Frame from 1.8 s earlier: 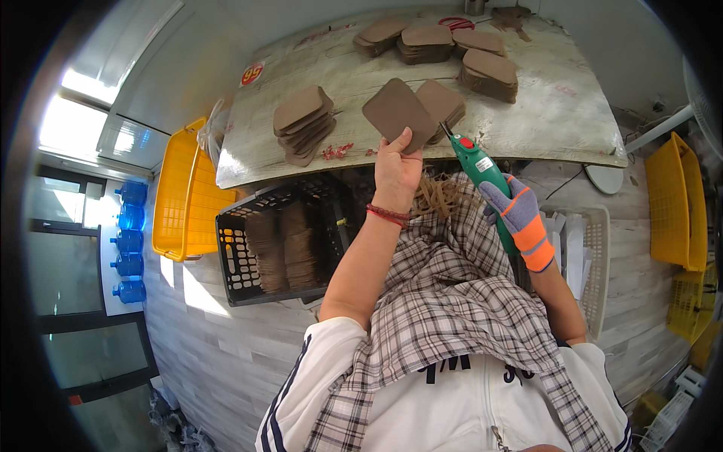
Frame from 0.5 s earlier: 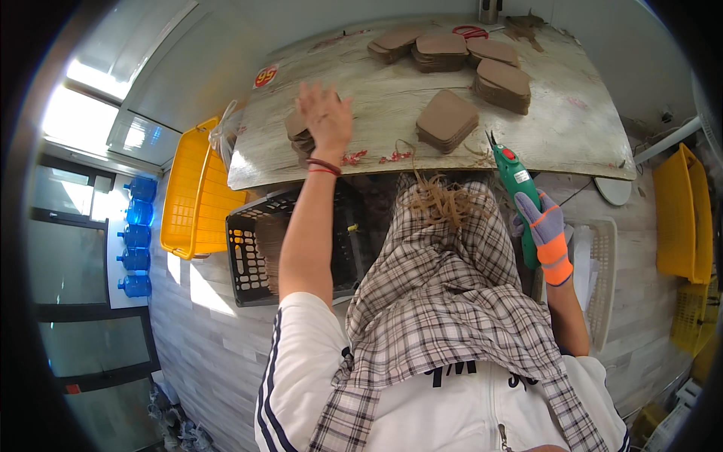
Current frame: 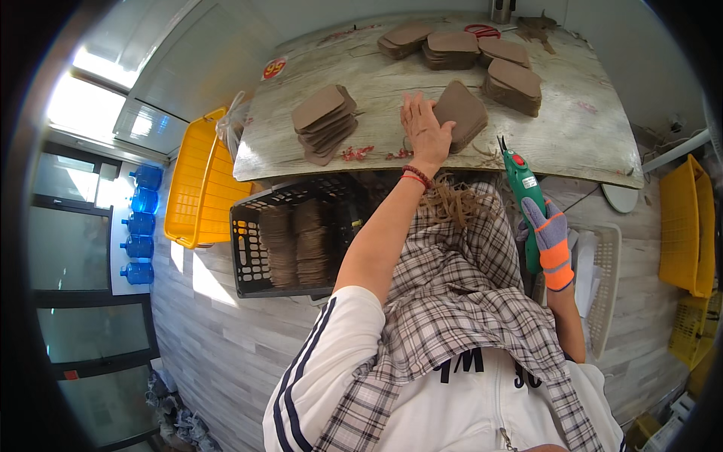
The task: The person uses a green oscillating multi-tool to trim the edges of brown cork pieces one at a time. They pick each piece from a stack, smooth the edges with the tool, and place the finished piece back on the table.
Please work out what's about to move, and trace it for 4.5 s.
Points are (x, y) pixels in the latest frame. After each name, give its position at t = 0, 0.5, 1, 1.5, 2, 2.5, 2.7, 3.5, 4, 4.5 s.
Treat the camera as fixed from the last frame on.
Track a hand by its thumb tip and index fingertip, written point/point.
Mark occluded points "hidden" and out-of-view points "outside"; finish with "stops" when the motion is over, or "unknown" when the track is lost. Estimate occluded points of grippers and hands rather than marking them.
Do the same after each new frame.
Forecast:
green electric cutting tool: (525, 189) (518, 179) (522, 175) (535, 159) (516, 182) (534, 175) (533, 183) (518, 199) (503, 209) (492, 209)
brown cork piece: (460, 111) (439, 99) (466, 111) (487, 146) (465, 126) (476, 141) (471, 146) (449, 179) (435, 188) (439, 215)
left hand: (454, 120)/(436, 107) (446, 115)/(434, 105) (470, 127)/(455, 113) (484, 160)/(478, 144) (468, 143)/(458, 128) (467, 153)/(463, 140) (457, 157)/(457, 140) (432, 173)/(434, 159) (429, 169)/(429, 160) (443, 197)/(443, 188)
right hand: (526, 201)/(528, 201) (517, 193)/(521, 189) (521, 188)/(522, 188) (535, 173)/(535, 176) (515, 195)/(518, 192) (533, 190)/(534, 189) (535, 200)/(535, 197) (521, 215)/(522, 211) (507, 227)/(508, 220) (497, 226)/(499, 220)

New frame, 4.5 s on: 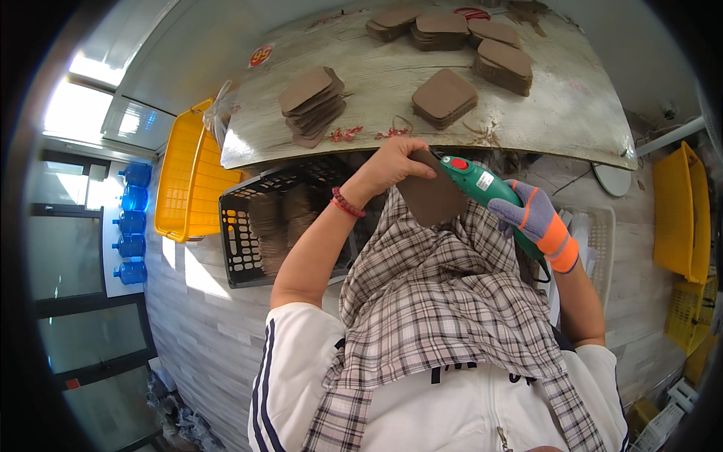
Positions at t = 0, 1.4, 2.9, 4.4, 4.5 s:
green electric cutting tool: (485, 186) (486, 171) (488, 154) (513, 170) (513, 170)
brown cork piece: (430, 190) (311, 96) (403, 133) (302, 89) (302, 89)
left hand: (433, 175)/(434, 166) (309, 100)/(301, 75) (388, 129)/(384, 110) (377, 82)/(364, 65) (407, 91)/(391, 71)
right hand: (490, 203)/(492, 198) (490, 183)/(493, 185) (485, 182)/(493, 158) (514, 184)/(516, 179) (514, 184)/(516, 180)

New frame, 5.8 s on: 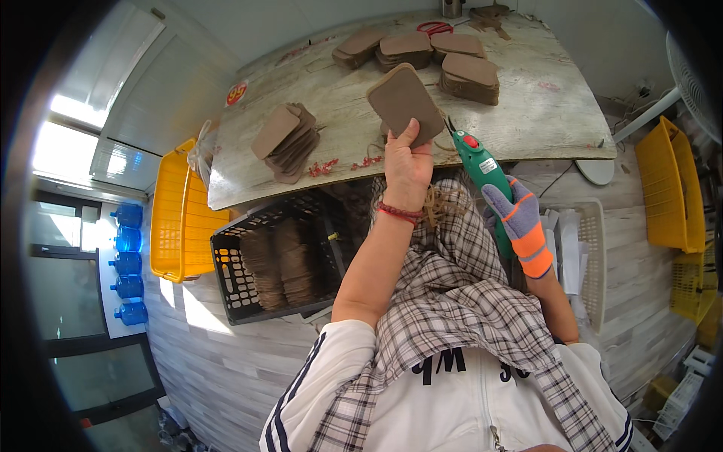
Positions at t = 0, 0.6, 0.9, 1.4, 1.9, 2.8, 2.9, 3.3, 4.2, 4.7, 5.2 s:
green electric cutting tool: (486, 173) (496, 159) (506, 152) (494, 167) (505, 165) (490, 188) (490, 190) (484, 197) (452, 194) (484, 191) (484, 195)
brown cork piece: (404, 104) (435, 124) (441, 139) (435, 133) (439, 138) (431, 179) (425, 184) (401, 178) (406, 209) (278, 125) (278, 125)
left hand: (412, 121)/(401, 110) (443, 144)/(433, 128) (444, 155)/(436, 140) (440, 150)/(432, 136) (438, 153)/(433, 139) (419, 188)/(425, 169) (412, 187)/(418, 168) (392, 165)/(389, 154) (406, 194)/(411, 169) (294, 113)/(282, 101) (270, 111)/(274, 108)
right hand: (485, 188)/(488, 182) (496, 174)/(496, 174) (503, 166)/(505, 166) (494, 181)/(496, 180) (505, 181)/(505, 177) (494, 202)/(496, 197) (493, 206)/(495, 200) (490, 213)/(490, 207) (457, 210)/(460, 203) (488, 205)/(491, 203) (489, 209)/(490, 205)

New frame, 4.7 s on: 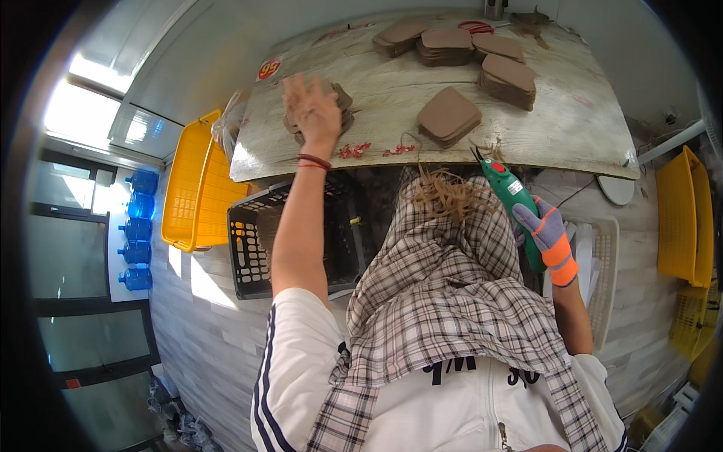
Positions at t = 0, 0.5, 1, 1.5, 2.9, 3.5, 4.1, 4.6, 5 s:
green electric cutting tool: (512, 193) (512, 197) (517, 195) (521, 193) (515, 173) (529, 163) (536, 177) (523, 191) (517, 192)
brown cork piece: (448, 113) (448, 113) (448, 113) (448, 113) (446, 98) (479, 124) (471, 139) (462, 168) (449, 177)
left hand: (328, 94)/(317, 80) (301, 90)/(306, 88) (270, 63)/(270, 61) (427, 123)/(410, 109) (444, 114)/(438, 103) (479, 140)/(470, 125) (455, 151)/(455, 132) (447, 175)/(453, 158) (435, 179)/(442, 165)
right hand: (515, 207)/(516, 205) (515, 211)/(516, 208) (519, 207)/(522, 205) (523, 207)/(525, 204) (514, 189)/(515, 184) (527, 177)/(528, 179) (539, 192)/(538, 192) (526, 205)/(527, 204) (522, 205)/(521, 204)

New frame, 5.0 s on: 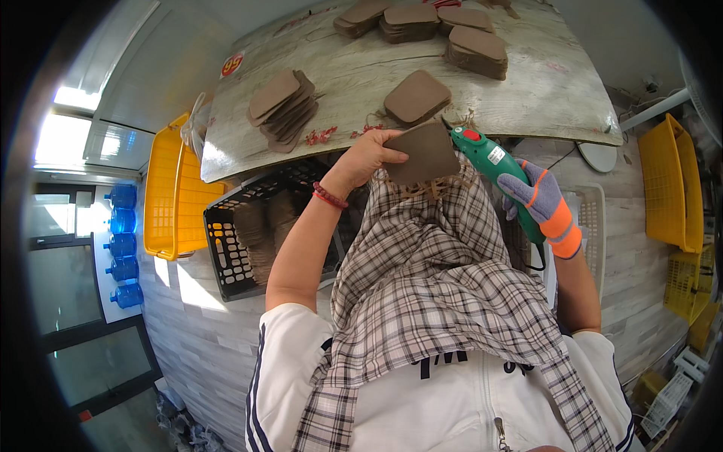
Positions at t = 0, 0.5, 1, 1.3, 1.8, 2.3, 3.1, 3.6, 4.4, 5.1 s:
green electric cutting tool: (495, 163) (488, 174) (476, 179) (467, 175) (484, 159) (489, 165) (488, 147) (498, 137) (498, 163) (487, 171)
brown cork piece: (420, 153) (400, 151) (407, 169) (409, 183) (266, 86) (270, 92) stops
brown cork piece: (417, 95) (417, 95) (417, 95) (417, 95) (417, 95) (417, 95) (409, 71) (441, 98) (430, 146) (395, 154)
left hand: (407, 156)/(414, 141) (387, 133)/(389, 126) (404, 151)/(407, 144) (410, 166)/(415, 157) (247, 86)/(241, 84) (406, 106)/(385, 86) (407, 90)/(398, 78) (441, 113)/(430, 98) (415, 152)/(420, 132) (386, 136)/(384, 126)
right hand: (501, 176)/(500, 175) (495, 189)/(495, 186) (483, 195)/(485, 191) (475, 192)/(476, 187) (490, 174)/(491, 172) (494, 178)/(496, 177) (488, 162)/(490, 160) (499, 150)/(500, 152) (502, 179)/(504, 177) (494, 186)/(493, 182)

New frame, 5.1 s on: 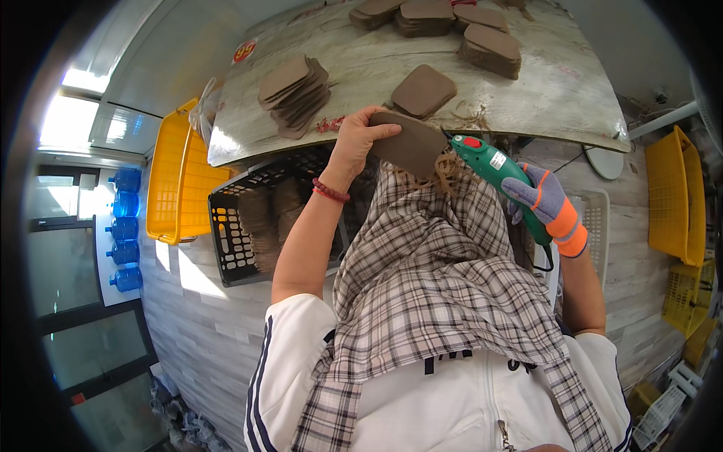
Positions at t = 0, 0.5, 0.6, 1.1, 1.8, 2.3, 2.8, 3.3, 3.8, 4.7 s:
green electric cutting tool: (497, 167) (480, 171) (477, 171) (495, 158) (501, 162) (498, 146) (503, 142) (518, 135) (507, 157) (487, 170)
brown cork piece: (409, 144) (420, 171) (419, 175) (276, 71) (283, 74) stops
brown cork piece: (424, 89) (424, 89) (424, 89) (424, 89) (433, 85) (432, 59) (451, 75) (467, 103) (449, 140) (408, 152)
left hand: (398, 127)/(397, 117) (420, 156)/(420, 146) (420, 160)/(422, 149) (260, 69)/(255, 65) (417, 97)/(399, 83) (419, 85)/(410, 74) (439, 96)/(428, 81) (447, 122)/(443, 102) (426, 149)/(435, 126) (406, 137)/(406, 123)
right hand: (504, 182)/(502, 178) (486, 188)/(489, 186) (483, 187)/(486, 184) (501, 172)/(500, 172) (503, 177)/(505, 176) (498, 160)/(500, 159) (503, 157)/(503, 155) (520, 150)/(519, 150) (513, 173)/(513, 171) (494, 186)/(495, 183)

